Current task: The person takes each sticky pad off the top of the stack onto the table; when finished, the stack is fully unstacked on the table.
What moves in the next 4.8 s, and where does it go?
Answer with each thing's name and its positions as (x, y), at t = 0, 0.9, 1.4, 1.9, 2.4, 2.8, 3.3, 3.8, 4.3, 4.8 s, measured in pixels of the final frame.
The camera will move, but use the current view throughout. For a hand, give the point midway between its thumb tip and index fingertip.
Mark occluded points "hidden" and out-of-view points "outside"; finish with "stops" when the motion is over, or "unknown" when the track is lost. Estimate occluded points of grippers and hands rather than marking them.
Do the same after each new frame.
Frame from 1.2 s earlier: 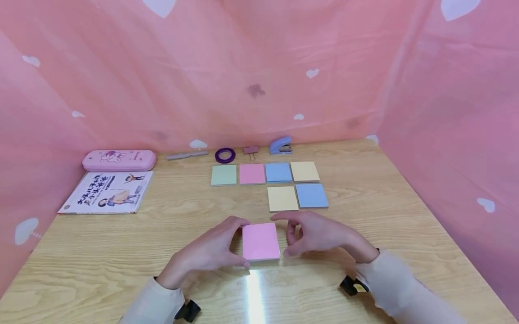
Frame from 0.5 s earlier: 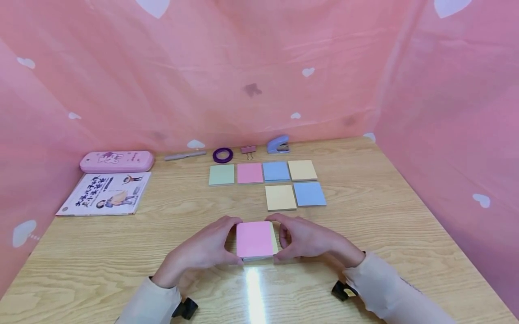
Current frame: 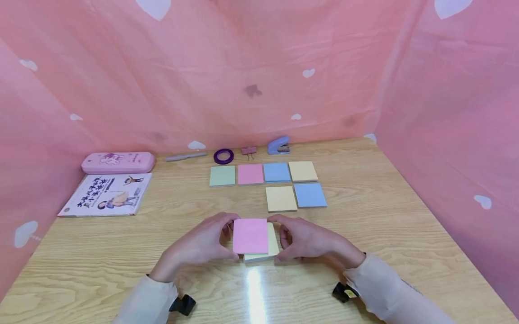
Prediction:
pink sticky pad: (251, 236) (250, 200) stops
yellow sticky pad: (269, 244) (269, 244) (269, 244) (269, 244) (269, 244) (269, 244) (269, 244) (257, 241) (254, 241) (240, 229)
left hand: (248, 238) (249, 207) (249, 209) (251, 208) (246, 204) (254, 238) (258, 247) (254, 245) (252, 246) (238, 234)

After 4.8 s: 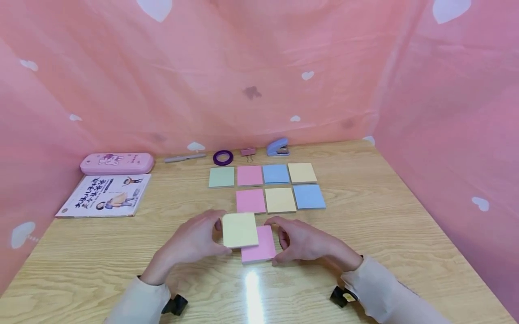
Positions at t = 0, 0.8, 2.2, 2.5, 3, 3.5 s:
yellow sticky pad: (240, 229) (218, 203) stops
left hand: (237, 235) (219, 210) (249, 242) (255, 249) stops

